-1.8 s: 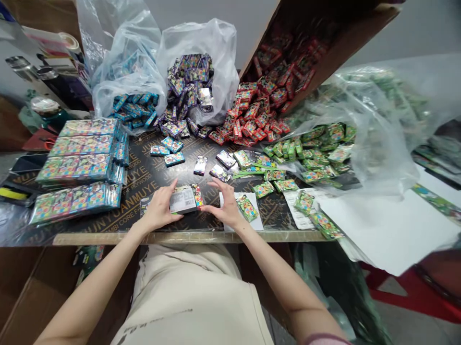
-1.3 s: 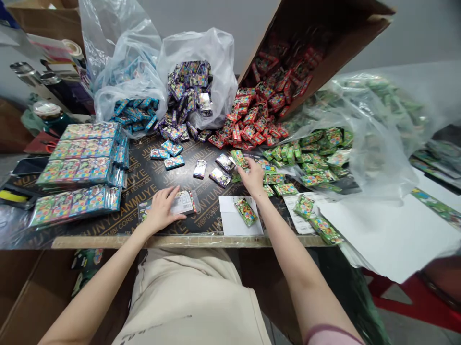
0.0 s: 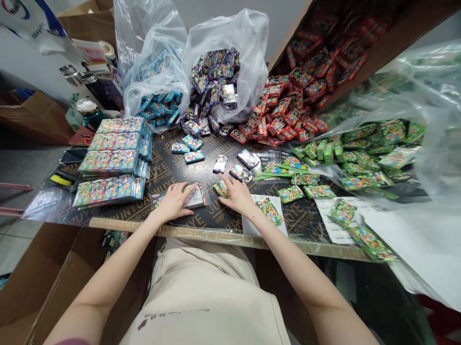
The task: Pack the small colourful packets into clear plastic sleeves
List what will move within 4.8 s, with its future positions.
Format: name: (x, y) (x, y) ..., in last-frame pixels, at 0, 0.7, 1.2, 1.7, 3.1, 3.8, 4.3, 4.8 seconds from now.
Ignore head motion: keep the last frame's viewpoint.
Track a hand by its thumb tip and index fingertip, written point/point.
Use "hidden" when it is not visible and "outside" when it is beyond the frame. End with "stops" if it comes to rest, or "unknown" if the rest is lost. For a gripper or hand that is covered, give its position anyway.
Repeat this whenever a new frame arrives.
clear plastic sleeve with printed card: (186, 198) (184, 199) (186, 200) (187, 202) (202, 196) (214, 205) (219, 208) (222, 208)
left hand: (191, 210)/(198, 184) (194, 208)/(205, 187) (198, 210)/(201, 181) (199, 213)/(203, 181) (205, 178)/(194, 163) (208, 181)/(206, 180) (215, 183)/(213, 184) (219, 187)/(225, 189)
right hand: (221, 193)/(221, 172) (214, 190)/(216, 177) (210, 202)/(206, 205) (211, 207)/(213, 209) (218, 168)/(224, 154) (227, 179)/(224, 176) (227, 180)/(227, 181) (256, 187)/(257, 188)

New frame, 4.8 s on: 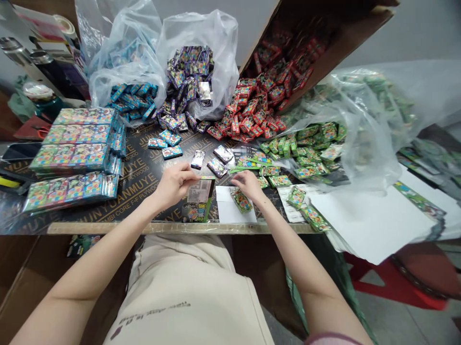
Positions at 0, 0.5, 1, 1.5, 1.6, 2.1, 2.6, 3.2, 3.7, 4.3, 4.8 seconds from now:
clear plastic sleeve with printed card: (199, 198) (200, 198) (196, 200) (196, 201) (197, 201) (173, 187) (164, 202) (168, 193) (181, 201) (181, 204) (169, 201)
left hand: (196, 178)/(201, 181) (195, 178)/(201, 181) (196, 180)/(195, 183) (201, 180)/(197, 182) (198, 180)/(200, 179) (173, 206)/(191, 189) (182, 208)/(200, 189) (183, 181)/(185, 176) (191, 186)/(194, 184) (195, 187)/(187, 186) (162, 211)/(165, 199)
right hand: (230, 179)/(231, 180) (232, 186)/(232, 188) (210, 170)/(215, 153) (195, 176)/(198, 161) (200, 171)/(202, 159) (234, 186)/(235, 187) (239, 183)/(238, 185) (234, 163)/(243, 160) (192, 169)/(195, 147) (191, 179)/(191, 160) (210, 161)/(209, 160)

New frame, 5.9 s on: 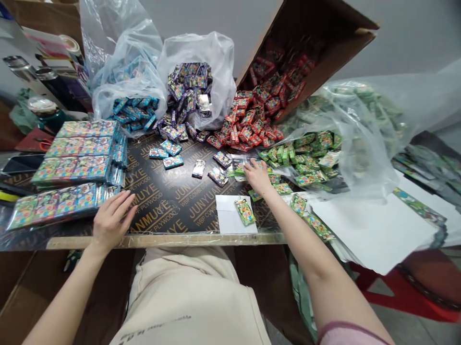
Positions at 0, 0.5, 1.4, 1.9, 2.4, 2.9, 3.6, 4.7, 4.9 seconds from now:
clear plastic sleeve with printed card: (243, 169) (243, 169) (237, 170) (238, 166) (231, 165) (230, 164) (175, 214) (187, 194) (191, 199)
left hand: (135, 208)/(137, 194) (152, 209)/(159, 197) (153, 214)/(161, 204) (165, 211)/(171, 201) (175, 212)/(181, 203) (174, 214)/(179, 203) (180, 213)/(195, 199) (181, 202)/(179, 198) (186, 209)/(186, 200)
right hand: (247, 173)/(241, 169) (240, 171)/(237, 160) (242, 170)/(238, 161) (237, 160)/(238, 161) (224, 176)/(223, 161) (237, 169)/(230, 163) (186, 194)/(193, 188) (187, 212)/(188, 201) (190, 205)/(192, 191)

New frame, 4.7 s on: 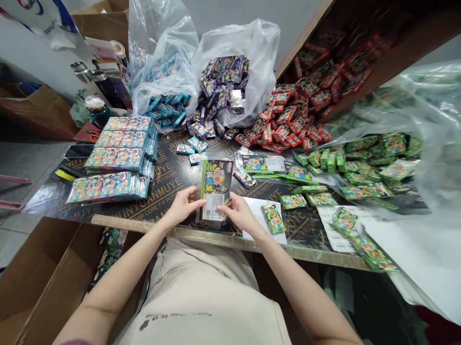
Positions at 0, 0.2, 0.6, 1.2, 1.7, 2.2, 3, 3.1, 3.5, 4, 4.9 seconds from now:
clear plastic sleeve with printed card: (215, 192) (218, 198) (214, 208) (219, 212) (219, 214) (191, 204) (186, 205) (184, 205) (182, 202) (183, 203) (193, 203)
blue packet: (197, 158) (197, 158) (197, 158) (197, 158) (197, 158) (197, 158) (195, 159) (191, 159) (199, 178) (223, 192) (220, 203)
left hand: (207, 200)/(205, 195) (211, 207)/(211, 198) (206, 194)/(212, 192) (217, 197)/(216, 193) (216, 206)/(217, 205) (177, 190)/(172, 182) (203, 215)/(204, 190) (204, 216)/(203, 190) (196, 175)/(196, 181) (199, 218)/(203, 185) (202, 216)/(214, 186)
right hand: (212, 210)/(213, 200) (216, 203)/(218, 190) (229, 188)/(222, 185) (231, 193)/(227, 192) (232, 206)/(225, 202) (278, 197)/(274, 196) (193, 165)/(198, 151) (194, 165)/(196, 156) (207, 179)/(205, 174) (218, 205)/(223, 178) (221, 217)/(219, 194)

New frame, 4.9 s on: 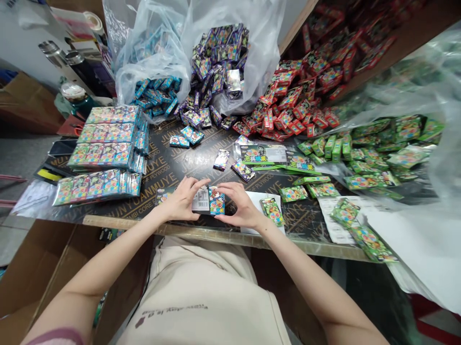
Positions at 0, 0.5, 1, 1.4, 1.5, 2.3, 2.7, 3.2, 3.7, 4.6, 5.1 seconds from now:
clear plastic sleeve with printed card: (187, 200) (191, 190) (174, 196) (174, 196) (181, 193) (182, 190) (183, 192) (184, 194) (181, 194) (187, 198) (169, 193)
blue packet: (215, 200) (214, 191) (211, 191) (208, 192) (207, 192) (206, 190) (209, 193) hidden hidden hidden hidden
purple packet: (243, 171) (243, 171) (217, 198) (217, 185) (224, 181) (224, 188) (227, 179) (227, 179) (217, 190) hidden hidden
red packet: hidden hidden hidden hidden hidden hidden hidden hidden hidden (297, 116) (210, 179)
left hand: (197, 213)/(209, 182) (200, 203)/(204, 169) (211, 197)/(208, 184) (210, 194)/(205, 180) (202, 204)/(199, 175) (191, 204)/(195, 169) (194, 205)/(198, 171) (196, 206)/(196, 172) (194, 203)/(195, 169) (194, 207)/(200, 176) (210, 176)/(209, 183)
right hand: (217, 215)/(214, 191) (222, 197)/(223, 177) (232, 196)/(221, 181) (219, 198)/(224, 171) (223, 195)/(228, 170) (226, 200)/(228, 174) (211, 201)/(212, 200) (217, 198)/(213, 199) (220, 198)/(217, 177) (285, 122)/(292, 113) (209, 202)/(206, 177)

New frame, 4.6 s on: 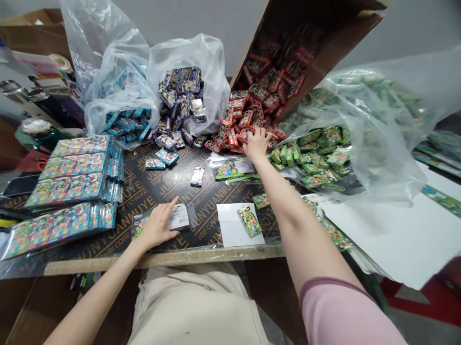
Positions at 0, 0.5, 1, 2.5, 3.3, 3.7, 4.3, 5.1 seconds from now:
clear plastic sleeve with printed card: (164, 220) (144, 219) (155, 217) (156, 222) (156, 222) (164, 220) (164, 218) (165, 224)
red packet: (252, 134) (182, 199) (193, 200) (183, 211) (186, 213) (187, 214) stops
green packet: (262, 200) (262, 200) (262, 200) (197, 227) (183, 237) (209, 206) (207, 207) (204, 209)
left hand: (175, 229)/(176, 196) (183, 196)/(184, 202) (172, 226)/(171, 190) (199, 222)/(191, 226) (190, 231)/(184, 217) (176, 232)/(173, 198) (174, 231)/(171, 195) (178, 236)/(175, 206)
right hand: (244, 139)/(249, 132) (186, 222)/(179, 198) (193, 214)/(191, 190) (207, 226)/(199, 210) (186, 262)/(184, 223) (206, 217)/(209, 194) (201, 220)/(204, 194) (192, 230)/(191, 230)

